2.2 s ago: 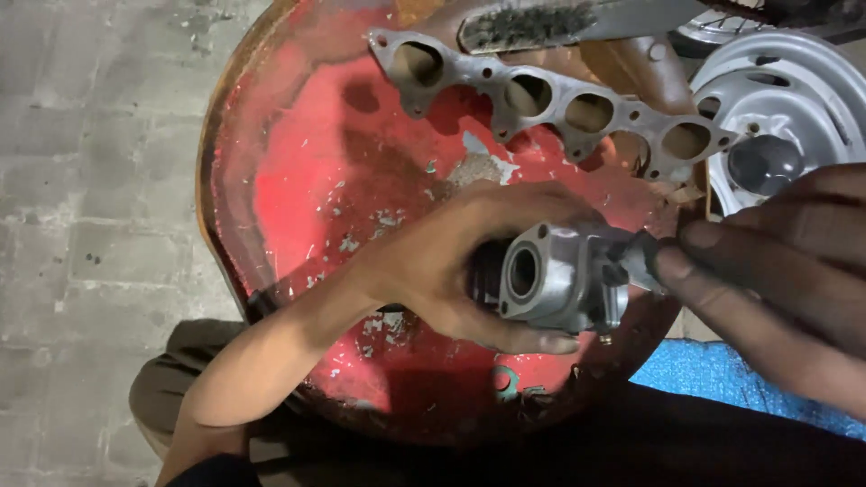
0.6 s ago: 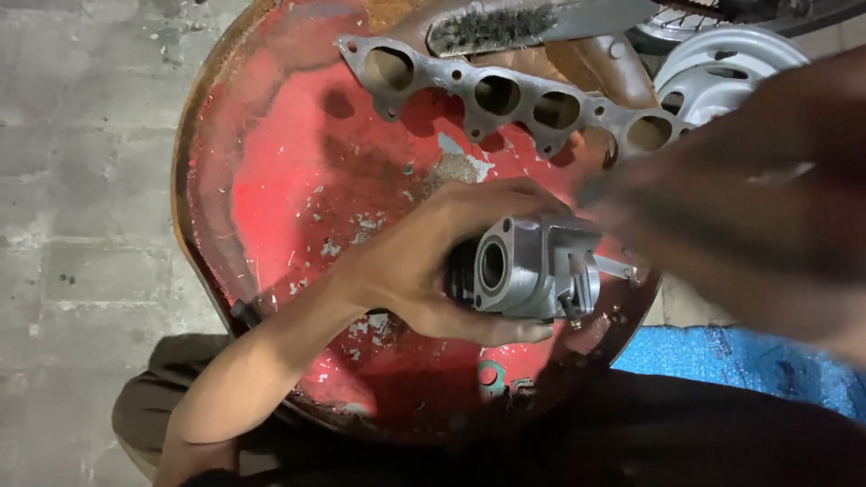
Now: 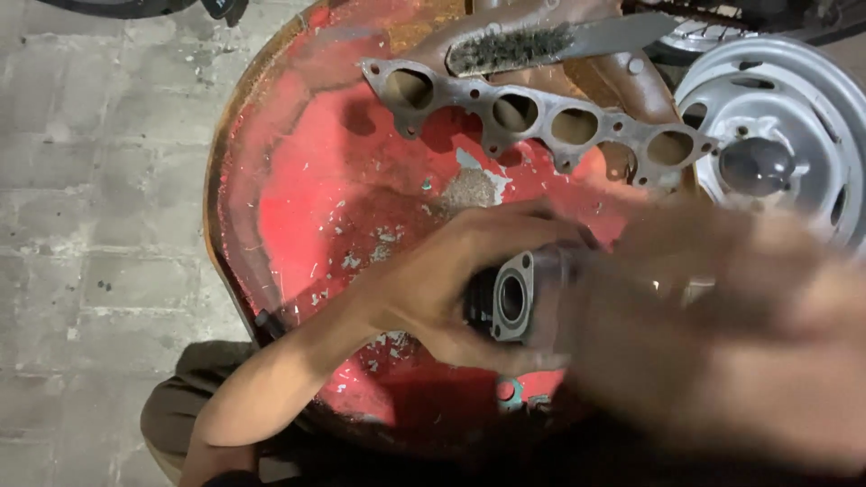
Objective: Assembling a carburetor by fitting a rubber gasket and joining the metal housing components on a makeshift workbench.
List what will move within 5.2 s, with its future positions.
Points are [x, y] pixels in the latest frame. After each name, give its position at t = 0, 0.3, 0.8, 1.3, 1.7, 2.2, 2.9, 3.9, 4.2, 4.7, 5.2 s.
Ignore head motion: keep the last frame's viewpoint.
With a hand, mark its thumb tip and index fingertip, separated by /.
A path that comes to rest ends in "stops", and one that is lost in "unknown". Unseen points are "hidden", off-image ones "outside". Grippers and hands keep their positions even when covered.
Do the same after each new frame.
metal carburetor with intake elbow: [528, 295] [519, 298] [518, 303] [525, 304] [537, 299] [535, 308] [532, 326] [522, 328] [518, 316] [519, 307] [523, 318]
small dark piece of sandpaper: [566, 268] [545, 304] [549, 278] [553, 254] [556, 236] [573, 278] [574, 293] hidden hidden hidden hidden
left hand: [532, 363]/[582, 273] [542, 356]/[571, 275] [536, 360]/[573, 286] [539, 365]/[583, 273] [540, 365]/[567, 293] [534, 370]/[590, 272] [527, 385]/[580, 285] [520, 385]/[580, 291] [520, 379]/[588, 280] [531, 368]/[592, 260] [531, 375]/[590, 276]
right hand: [564, 356]/[539, 374] [580, 290]/[559, 264] [569, 270]/[551, 264] [574, 291]/[565, 289] [585, 288]/[582, 283] [604, 304]/[579, 318] [593, 316]/[568, 336] [597, 332]/[570, 332] [584, 300]/[560, 292] [675, 234]/[604, 244] [606, 314]/[561, 314]

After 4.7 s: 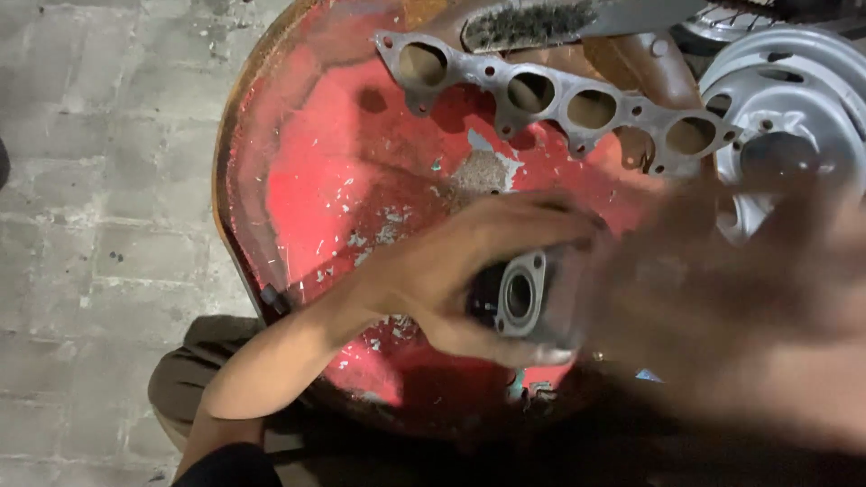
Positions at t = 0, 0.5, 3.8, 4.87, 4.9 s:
metal carburetor with intake elbow: [525, 295] [529, 306] [523, 280] [542, 267] [542, 268]
left hand: [535, 357]/[602, 250] [534, 364]/[598, 266] outside [520, 317]/[562, 226] [519, 316]/[562, 223]
right hand: [688, 227]/[615, 235] [614, 306]/[567, 304] [543, 294]/[554, 299] [630, 180]/[590, 175] [614, 175]/[580, 174]

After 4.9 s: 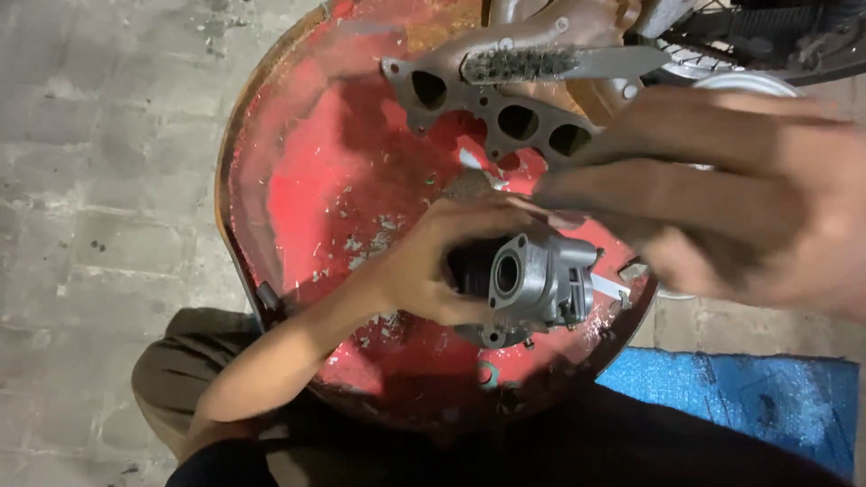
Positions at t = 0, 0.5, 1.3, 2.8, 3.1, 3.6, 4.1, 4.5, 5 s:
metal carburetor with intake elbow: [528, 277] [521, 285] [518, 303] [556, 310] [543, 318] [534, 332] [540, 310] stops
small dark piece of sandpaper: [547, 189] [602, 218] [598, 180] [604, 201] [634, 251] [616, 281] [615, 275] [605, 340] [609, 330]
left hand: [505, 320]/[547, 239] [497, 320]/[538, 247] [510, 348]/[543, 283] [577, 317]/[572, 263] [563, 351]/[571, 273] [533, 378]/[572, 279] [553, 340]/[555, 255] [555, 351]/[571, 274] [557, 349]/[564, 279]
right hand: [592, 201]/[563, 199] [620, 261]/[634, 190] [613, 173]/[615, 160] [618, 220]/[631, 204] [652, 261]/[666, 250] [628, 290]/[641, 280] [649, 287]/[656, 279] [636, 421]/[611, 386] [643, 381]/[615, 343]

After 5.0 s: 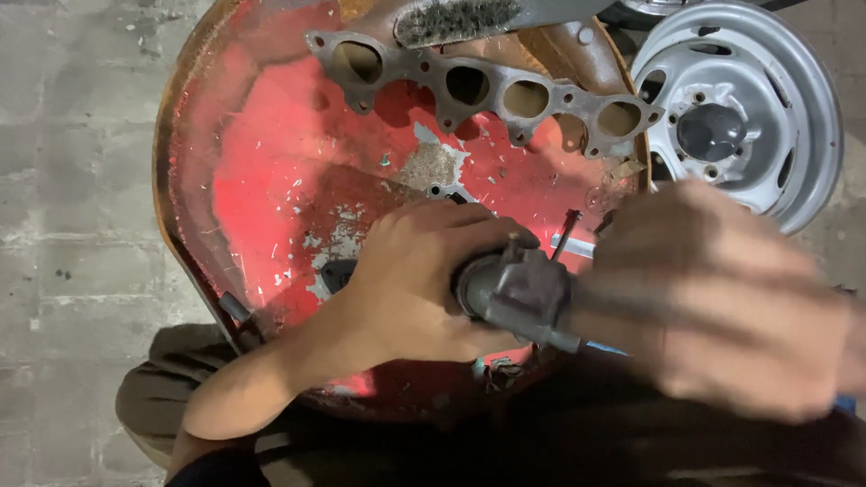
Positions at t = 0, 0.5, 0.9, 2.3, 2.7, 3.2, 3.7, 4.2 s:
metal carburetor with intake elbow: [506, 291] [508, 295] [510, 295] [512, 283] [512, 283] [512, 283] [512, 283] [516, 259]
small dark piece of sandpaper: [568, 306] [570, 316] [570, 284] hidden hidden hidden [647, 239] [598, 248]

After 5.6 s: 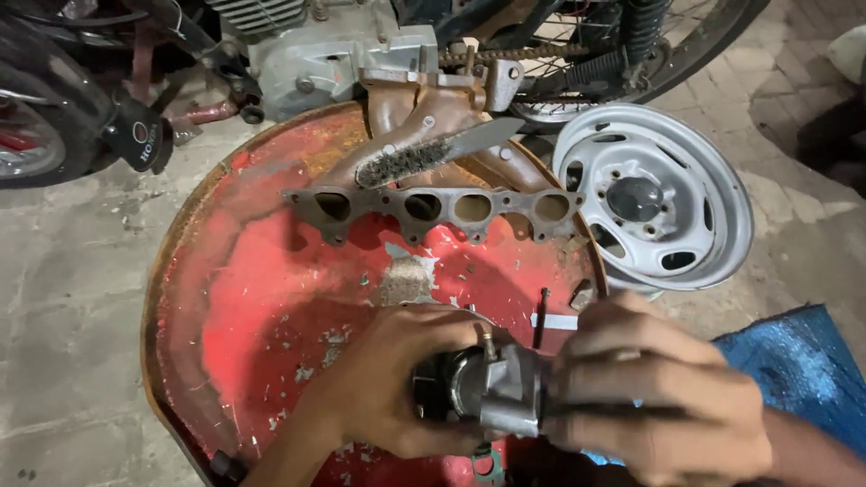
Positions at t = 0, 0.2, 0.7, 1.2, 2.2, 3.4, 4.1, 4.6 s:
metal carburetor with intake elbow: [484, 388] [485, 392] [482, 380] [489, 385] [491, 376] [489, 374] [496, 368] [489, 380]
small dark piece of sandpaper: [548, 399] [555, 402] [555, 387] [576, 322] [574, 371] [560, 337] [529, 290] [531, 301]
left hand: [481, 434]/[490, 374] [483, 440]/[479, 381] [488, 432]/[485, 371] [481, 434]/[496, 354] [498, 424]/[491, 365] [495, 432]/[503, 343] [501, 427]/[512, 326] [492, 429]/[499, 277]
right hand: [610, 434]/[564, 420] [612, 438]/[559, 414] [612, 428]/[564, 421] [595, 328]/[590, 325] [585, 380]/[585, 373] [570, 357]/[583, 354] [533, 301]/[539, 290] [529, 314]/[539, 301]

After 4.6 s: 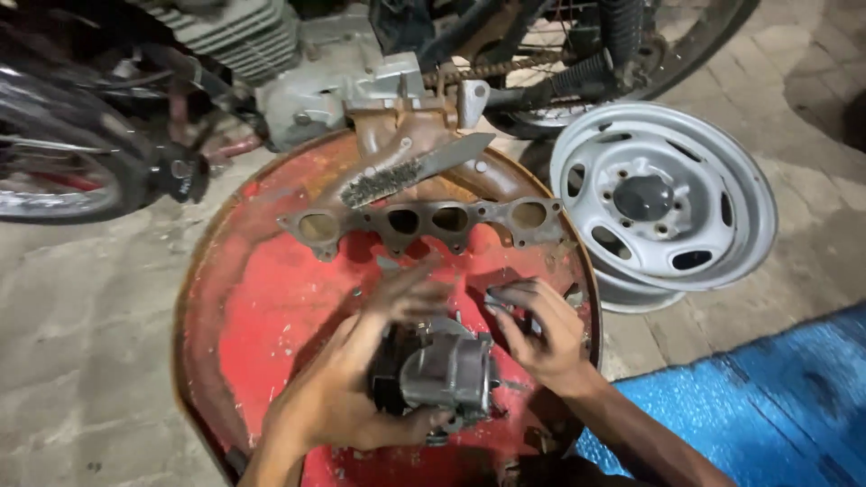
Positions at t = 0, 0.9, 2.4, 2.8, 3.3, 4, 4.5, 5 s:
metal carburetor with intake elbow: [433, 372] [479, 353] [497, 307] [545, 318] [528, 363] [489, 361] [447, 355] [433, 358]
small dark piece of sandpaper: [492, 296] [570, 343] [568, 304] hidden hidden hidden hidden hidden
left hand: [433, 418]/[433, 275] [480, 359]/[493, 278] [485, 280]/[472, 269] [531, 299]/[518, 278] [556, 381]/[500, 324] [509, 369]/[435, 345] [367, 358]/[363, 334] [336, 363]/[368, 318]
right hand: [492, 309]/[499, 296] [562, 345]/[568, 340] [571, 380]/[585, 300] [554, 396]/[597, 304] [582, 392]/[562, 339] [571, 377]/[574, 328] [533, 412]/[551, 333] [531, 403]/[538, 344]

